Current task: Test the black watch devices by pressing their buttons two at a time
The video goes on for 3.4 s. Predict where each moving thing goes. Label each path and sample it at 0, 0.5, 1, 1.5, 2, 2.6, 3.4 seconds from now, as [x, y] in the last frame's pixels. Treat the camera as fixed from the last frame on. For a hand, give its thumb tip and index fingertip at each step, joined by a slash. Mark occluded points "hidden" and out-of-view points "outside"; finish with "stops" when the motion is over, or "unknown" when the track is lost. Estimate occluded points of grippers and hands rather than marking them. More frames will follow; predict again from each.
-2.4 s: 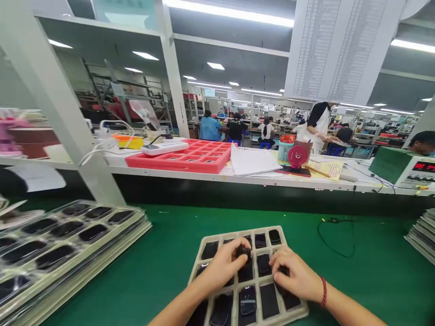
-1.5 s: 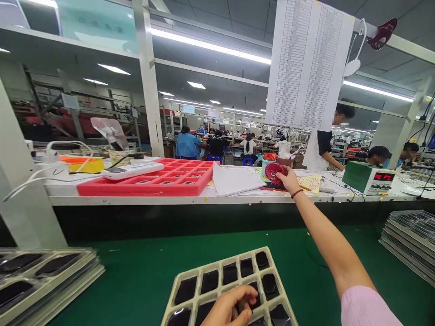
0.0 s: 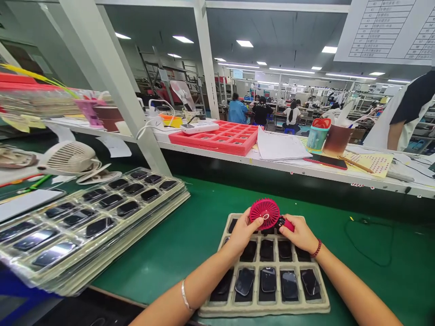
red handheld fan: [268, 216] [268, 217] [269, 217] [268, 217] [269, 218] [276, 203] [369, 162]
right hand: [279, 227]/[278, 226] [280, 229]/[275, 224] [281, 229]/[279, 229] [282, 230]/[278, 229] [281, 230]/[280, 231] [293, 220]/[290, 205] [347, 196]/[347, 183]

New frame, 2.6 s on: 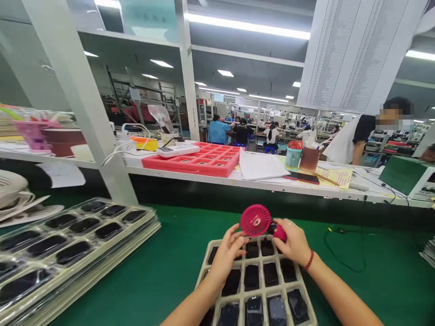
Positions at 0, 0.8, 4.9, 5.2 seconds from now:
red handheld fan: [260, 222] [333, 177] stops
clear plastic tray of watches: hidden hidden [265, 289] [271, 298]
left hand: [244, 235]/[241, 226] [250, 245]/[248, 233] [227, 269]/[232, 256] [242, 248]/[248, 239]
right hand: [277, 238]/[274, 223] [322, 208]/[320, 196] [389, 255]/[391, 241] [269, 252]/[266, 248]

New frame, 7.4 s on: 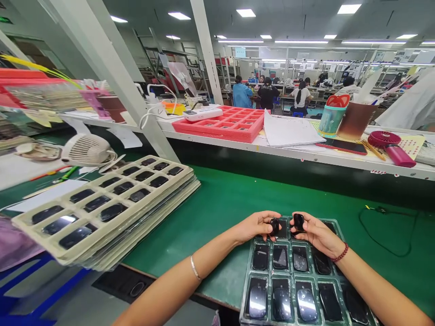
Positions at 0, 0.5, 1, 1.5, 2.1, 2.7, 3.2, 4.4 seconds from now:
black smartwatch: [298, 222] [296, 222] [297, 228] [298, 230] [297, 230] [298, 232] [299, 229] [297, 227]
left hand: [275, 230]/[281, 218] [277, 229]/[283, 215] [279, 228]/[282, 222] [280, 227]/[280, 225] [280, 227]/[280, 225] [278, 228]/[281, 227] [268, 226]/[276, 215] [275, 230]/[277, 215]
right hand: [301, 225]/[294, 215] [299, 226]/[291, 215] [296, 230]/[289, 222] [294, 229]/[290, 226] [294, 229]/[290, 226] [295, 227]/[290, 229] [293, 231]/[290, 225] [294, 233]/[290, 220]

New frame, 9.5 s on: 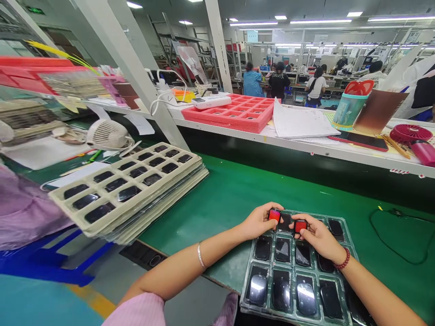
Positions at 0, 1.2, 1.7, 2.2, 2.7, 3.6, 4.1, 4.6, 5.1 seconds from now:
left hand: [281, 225]/[282, 211] [282, 219]/[282, 221] [282, 226]/[283, 215] [280, 227]/[283, 212] [281, 221]/[283, 211] [282, 217]/[284, 219] [280, 223]/[286, 211] [281, 228]/[286, 211] [281, 228]/[284, 214]
right hand: [298, 231]/[292, 220] [300, 226]/[292, 224] [298, 231]/[293, 222] [298, 234]/[293, 220] [298, 233]/[293, 221] [298, 231]/[296, 232] [298, 234]/[295, 225] [298, 236]/[294, 221] [299, 233]/[293, 218]

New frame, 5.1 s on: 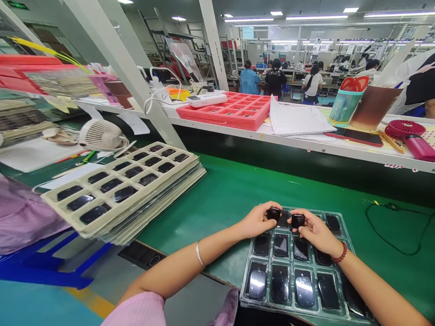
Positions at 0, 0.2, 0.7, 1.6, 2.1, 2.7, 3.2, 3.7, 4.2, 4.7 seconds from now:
black smartwatch: [274, 214] [273, 209] [268, 197] [275, 213] [276, 214] stops
black smartwatch: [298, 220] [300, 215] [312, 204] [304, 217] [302, 220] stops
left hand: [279, 224]/[282, 210] [280, 223]/[280, 202] [265, 191]/[278, 204] [279, 220]/[283, 208] [278, 224]/[284, 209] [280, 227]/[285, 211] stops
right hand: [297, 229]/[291, 214] [298, 227]/[295, 204] [318, 201]/[301, 207] [298, 225]/[296, 214] [297, 228]/[294, 217] [297, 229]/[293, 217] [297, 227]/[293, 218] [297, 230]/[292, 218] stops

